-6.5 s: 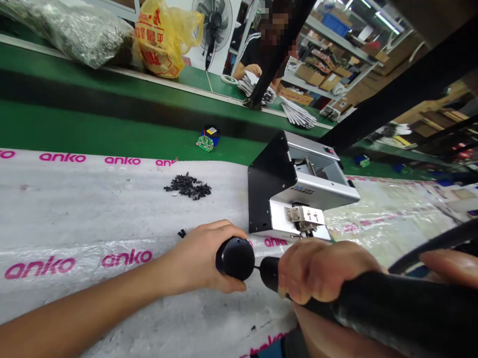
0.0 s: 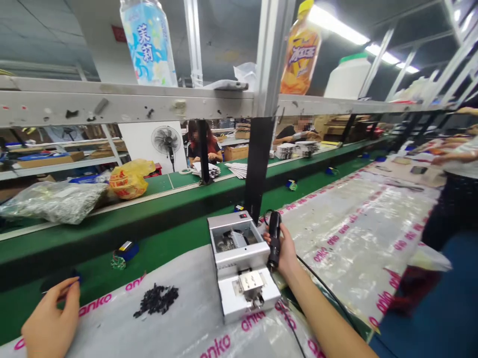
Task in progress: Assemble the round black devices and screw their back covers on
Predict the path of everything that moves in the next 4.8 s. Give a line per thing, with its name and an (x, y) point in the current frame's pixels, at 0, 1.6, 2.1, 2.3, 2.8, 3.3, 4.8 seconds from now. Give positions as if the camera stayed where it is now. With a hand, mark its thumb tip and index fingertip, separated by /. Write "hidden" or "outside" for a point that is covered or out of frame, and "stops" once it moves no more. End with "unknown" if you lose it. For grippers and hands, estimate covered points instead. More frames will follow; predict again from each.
black electric screwdriver: (274, 239) (268, 235) (279, 259) (279, 264) (277, 277) stops
round black and blue device: (60, 284) (14, 311) stops
round black and blue device with circuit board: hidden (148, 293) outside outside outside outside outside
left hand: (75, 287)/(74, 285) (159, 296)/(158, 268) outside/(182, 332) outside (128, 327)/(133, 320) (133, 322)/(140, 319) outside
right hand: (274, 223)/(267, 221) (263, 223)/(257, 225) (271, 245)/(274, 230) unknown

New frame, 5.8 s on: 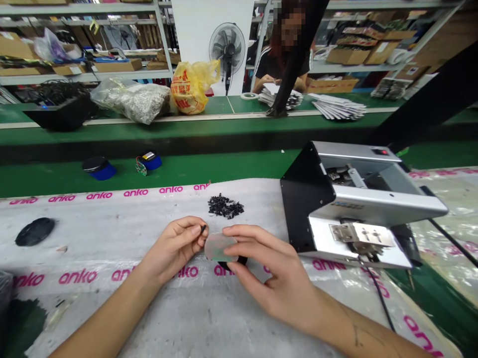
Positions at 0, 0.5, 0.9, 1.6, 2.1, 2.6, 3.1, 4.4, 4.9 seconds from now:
round black and blue device with circuit board: (230, 255) (227, 251) (227, 251) (224, 243) (224, 243) (223, 244) (224, 246) (229, 247) (237, 236)
small black plastic button: (203, 229) (207, 234) (211, 236) hidden hidden hidden hidden hidden hidden
left hand: (204, 228)/(206, 227) (209, 233)/(209, 230) (212, 238)/(214, 235) (232, 264)/(233, 233) (217, 235)/(223, 242) (223, 241)/(223, 224) (224, 251)/(229, 228) (226, 240)/(231, 229) (227, 252)/(232, 225)
right hand: (238, 262)/(224, 256) (238, 257)/(224, 249) (245, 255)/(221, 242) (244, 261)/(230, 236) (234, 255)/(230, 227) (235, 264)/(214, 243) (231, 259)/(214, 243) (228, 252)/(217, 245) (172, 250)/(165, 239)

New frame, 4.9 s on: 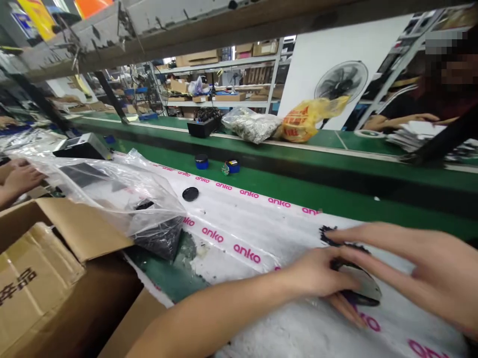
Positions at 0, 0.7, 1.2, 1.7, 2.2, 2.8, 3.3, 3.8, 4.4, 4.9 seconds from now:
round black and blue device with circuit board: (357, 282) (357, 288) (376, 304) (357, 279) (359, 283) (354, 286) (358, 286) (361, 289) (354, 283) (353, 282)
round black back cover: (190, 194) (190, 194) (189, 196) outside outside (407, 308) (401, 306) (357, 290) (356, 286) (356, 285)
left hand: (370, 290)/(366, 266) (371, 298)/(380, 281) (398, 312)/(388, 290) (374, 277)/(365, 265) (376, 284)/(363, 274) (367, 285)/(359, 274) (371, 286)/(366, 276) (362, 280)/(362, 274) (346, 271)/(368, 272) (350, 284)/(372, 273)
right hand: (349, 253)/(331, 241) (201, 285)/(201, 287) (186, 202)/(189, 197) outside outside (400, 330)/(421, 295) (394, 326)/(403, 281) (370, 315)/(351, 258) (360, 311)/(338, 258) (359, 306)/(340, 263)

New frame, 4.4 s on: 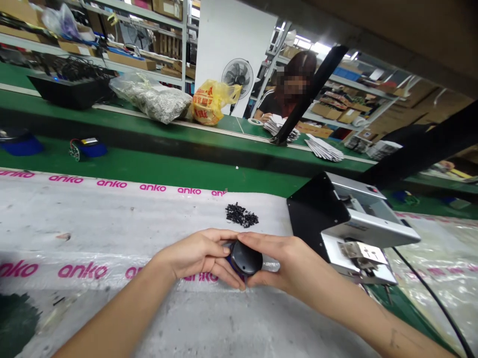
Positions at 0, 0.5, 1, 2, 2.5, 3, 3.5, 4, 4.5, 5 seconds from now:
black electric screwdriver: (388, 265) (388, 265) (431, 264) outside hidden hidden outside (398, 226) hidden hidden
round black and blue device with circuit board: (243, 260) (242, 258) (244, 253) (262, 286) (266, 289) (268, 288) (271, 292) (270, 294) (263, 280) (271, 286)
round black back cover: (246, 257) (243, 256) (276, 258) (310, 295) (308, 294) (309, 295) (300, 302) (304, 309) (305, 293) (320, 299)
left hand: (237, 251)/(252, 240) (239, 266)/(254, 242) (262, 254)/(246, 240) (279, 285)/(262, 268) (282, 289)/(269, 274) (284, 291)/(273, 274) (286, 292)/(279, 282) (290, 294)/(276, 285) (282, 301)/(265, 260) (284, 315)/(283, 270)
right hand: (247, 284)/(230, 241) (247, 278)/(232, 245) (413, 246)/(394, 227) outside outside unknown

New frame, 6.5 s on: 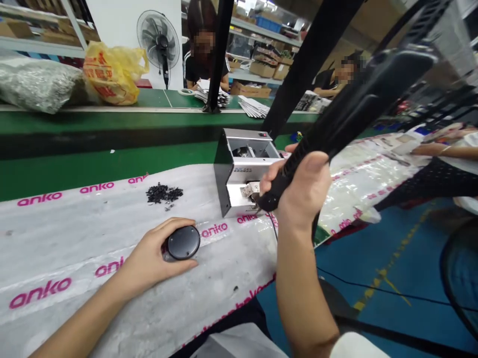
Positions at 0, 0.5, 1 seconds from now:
black electric screwdriver: (344, 121) (209, 194) (180, 238)
right hand: (327, 151)/(295, 154) (215, 265)/(176, 205) (168, 300)/(167, 233)

